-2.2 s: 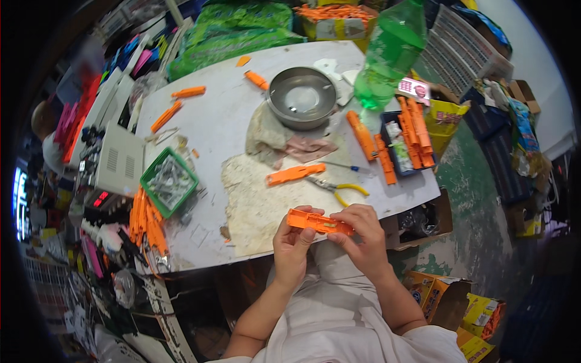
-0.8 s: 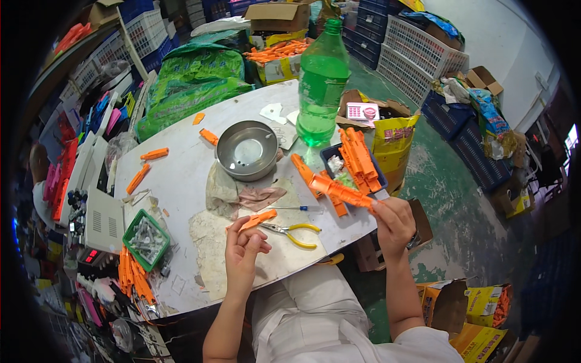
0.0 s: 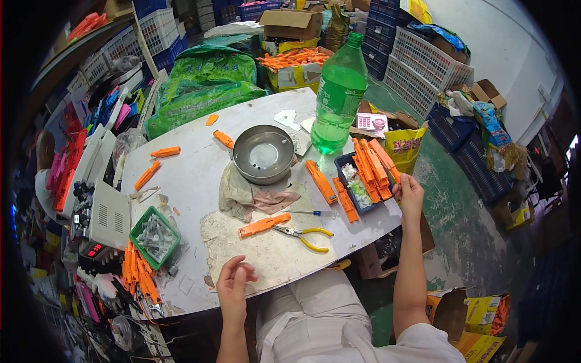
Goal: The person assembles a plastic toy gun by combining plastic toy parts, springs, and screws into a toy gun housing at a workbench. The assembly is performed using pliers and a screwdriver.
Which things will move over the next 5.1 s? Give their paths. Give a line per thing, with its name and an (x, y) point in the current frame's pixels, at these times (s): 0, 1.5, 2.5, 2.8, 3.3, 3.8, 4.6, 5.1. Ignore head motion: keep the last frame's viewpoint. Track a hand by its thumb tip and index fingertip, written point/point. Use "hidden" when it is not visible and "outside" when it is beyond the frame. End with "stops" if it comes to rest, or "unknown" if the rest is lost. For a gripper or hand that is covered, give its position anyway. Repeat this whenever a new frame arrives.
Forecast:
orange toy housing half: (265, 224) (265, 224) (249, 246) (310, 193) (348, 168) (356, 182) stops
orange toy gun gearbox housing: (223, 139) (227, 127) (196, 304) (219, 300) (237, 301) (263, 293) (263, 286) (260, 284)
small blue-handled screwdriver: (312, 213) (312, 213) (312, 213) (312, 213) (312, 213) (312, 213) (311, 210) (300, 261)
left hand: (242, 269)/(244, 258) (222, 134)/(221, 132) (212, 304)/(205, 286) (222, 303)/(221, 282) (235, 307)/(232, 287) (258, 297)/(257, 278) (268, 294)/(261, 269) (273, 295)/(262, 264)
right hand: (403, 173)/(394, 177) (415, 223)/(411, 220) (259, 248)/(244, 233) (312, 217)/(313, 196) (341, 190)/(347, 175) (316, 258)/(320, 247) (319, 218)/(323, 213) (310, 268)/(306, 261)

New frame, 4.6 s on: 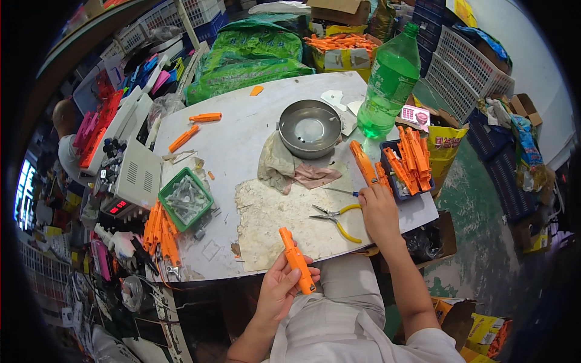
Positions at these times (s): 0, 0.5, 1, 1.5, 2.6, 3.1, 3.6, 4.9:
orange toy gun gearbox housing: (297, 260) (299, 258) (303, 263) (309, 270) (307, 263) (303, 253) (305, 255) (298, 281)
small blue-handled screwdriver: (352, 192) (337, 240) (338, 243) (343, 248) (336, 265) (332, 274) (334, 274) (323, 240)
left hand: (298, 270)/(294, 244) (303, 272)/(296, 239) (306, 280)/(303, 244) (309, 286)/(312, 251) (309, 280)/(308, 246) (305, 268)/(300, 233) (306, 271)/(301, 236) (282, 267)/(295, 251)
right hand: (358, 202)/(362, 197) (346, 249)/(342, 242) (349, 251)/(344, 245) (354, 250)/(345, 256) (345, 271)/(340, 277) (341, 279)/(335, 283) (343, 282)/(336, 284) (309, 250)/(302, 245)

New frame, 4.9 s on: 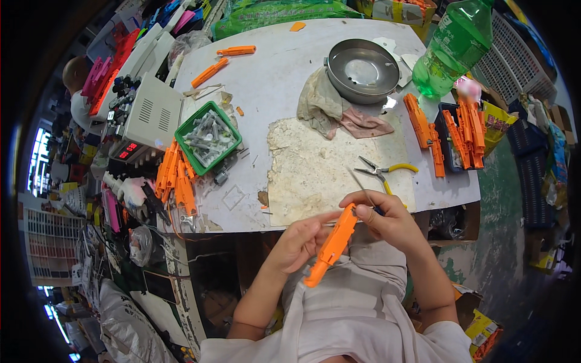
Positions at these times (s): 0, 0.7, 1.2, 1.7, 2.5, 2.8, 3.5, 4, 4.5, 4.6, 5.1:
orange toy gun gearbox housing: (332, 245) (332, 226) (331, 224) (329, 224) (331, 221) (333, 224) (333, 226) (335, 225) (336, 224) (334, 221) (333, 216)
small blue-handled screwdriver: (371, 201) (378, 213) (379, 215) (375, 223) (371, 224) (374, 224) (370, 234) (373, 235) (368, 237) (369, 234) (366, 241)
left hand: (316, 227)/(331, 207) (326, 230)/(340, 210) (329, 232)/(338, 212) (327, 237)/(333, 212) (330, 234)/(333, 208) (329, 235)/(333, 211) (337, 233)/(336, 200) (339, 235)/(337, 202) (340, 232)/(337, 201) (338, 228)/(335, 197) (340, 222)/(336, 196)
right hand: (351, 210)/(342, 202) (387, 225)/(385, 212) (390, 226)/(388, 215) (381, 233)/(378, 221) (381, 238)/(376, 222) (381, 233)/(376, 221) (377, 239)/(370, 231) (380, 237)/(372, 233) (383, 251)/(372, 237) (381, 250)/(372, 233) (377, 250)/(372, 239)

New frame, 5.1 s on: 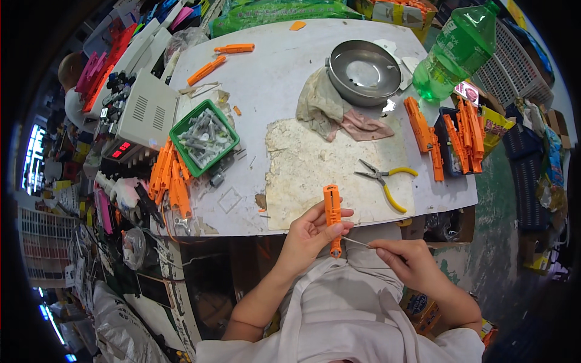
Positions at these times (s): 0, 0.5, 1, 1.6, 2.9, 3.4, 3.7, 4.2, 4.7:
orange toy gun gearbox housing: (333, 220) (335, 221) (327, 216) (331, 219) (317, 219) (317, 206) (319, 202) (327, 207) (323, 210)
small blue-handled screwdriver: (367, 245) (372, 247) (367, 248) (362, 250) (356, 247) (382, 160) stops
left hand: (341, 225)/(336, 199) (342, 229)/(339, 203) (334, 222)/(331, 196) (337, 228)/(338, 206) (324, 224)/(319, 201) (312, 211)/(312, 186) (301, 209)/(288, 183) (297, 216)/(293, 197) (303, 223)/(300, 207)
right hand: (377, 254)/(373, 243) (380, 254)/(372, 245) (380, 260)/(371, 245) (374, 262)/(362, 250) (368, 262)/(359, 250) (364, 194)/(364, 171) (333, 222)/(332, 197) (342, 186)/(335, 166) (341, 210)/(341, 194)

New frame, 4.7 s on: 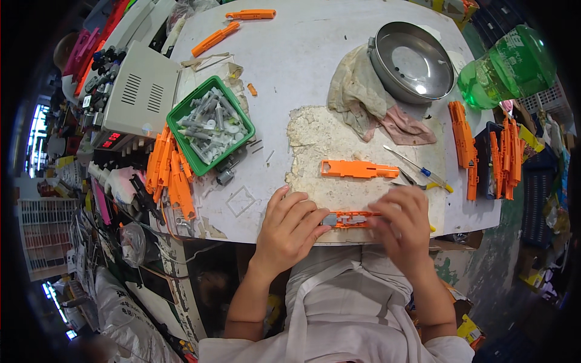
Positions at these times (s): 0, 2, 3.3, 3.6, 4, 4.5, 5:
left hand: (323, 230)/(323, 213) (323, 228)/(324, 213) (335, 244)/(349, 226) (336, 247)/(350, 225) (336, 248)/(352, 223) (338, 245)/(352, 224) (336, 240)/(349, 224)
right hand: (370, 223)/(374, 207) (384, 232)/(390, 218) (359, 230)/(362, 212) stops

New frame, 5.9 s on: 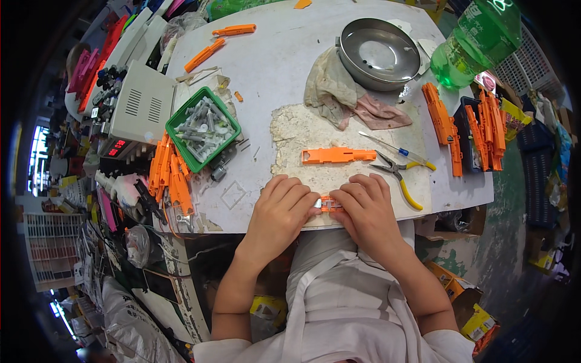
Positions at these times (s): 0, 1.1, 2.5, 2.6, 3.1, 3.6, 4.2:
small silver motor: (318, 203) (330, 234) (282, 190) stops
small white plastic gear: hidden (329, 201) hidden hidden hidden hidden (341, 236)
left hand: (314, 212)/(313, 198) (329, 239)/(329, 220) (316, 214)/(318, 203) (319, 210)/(320, 201) (323, 209)/(325, 199) (323, 219)/(321, 211) (335, 242)/(329, 237)
right hand: (335, 218)/(335, 196) (334, 234)/(341, 226) (347, 217)/(348, 196) (348, 216)/(347, 196) unknown

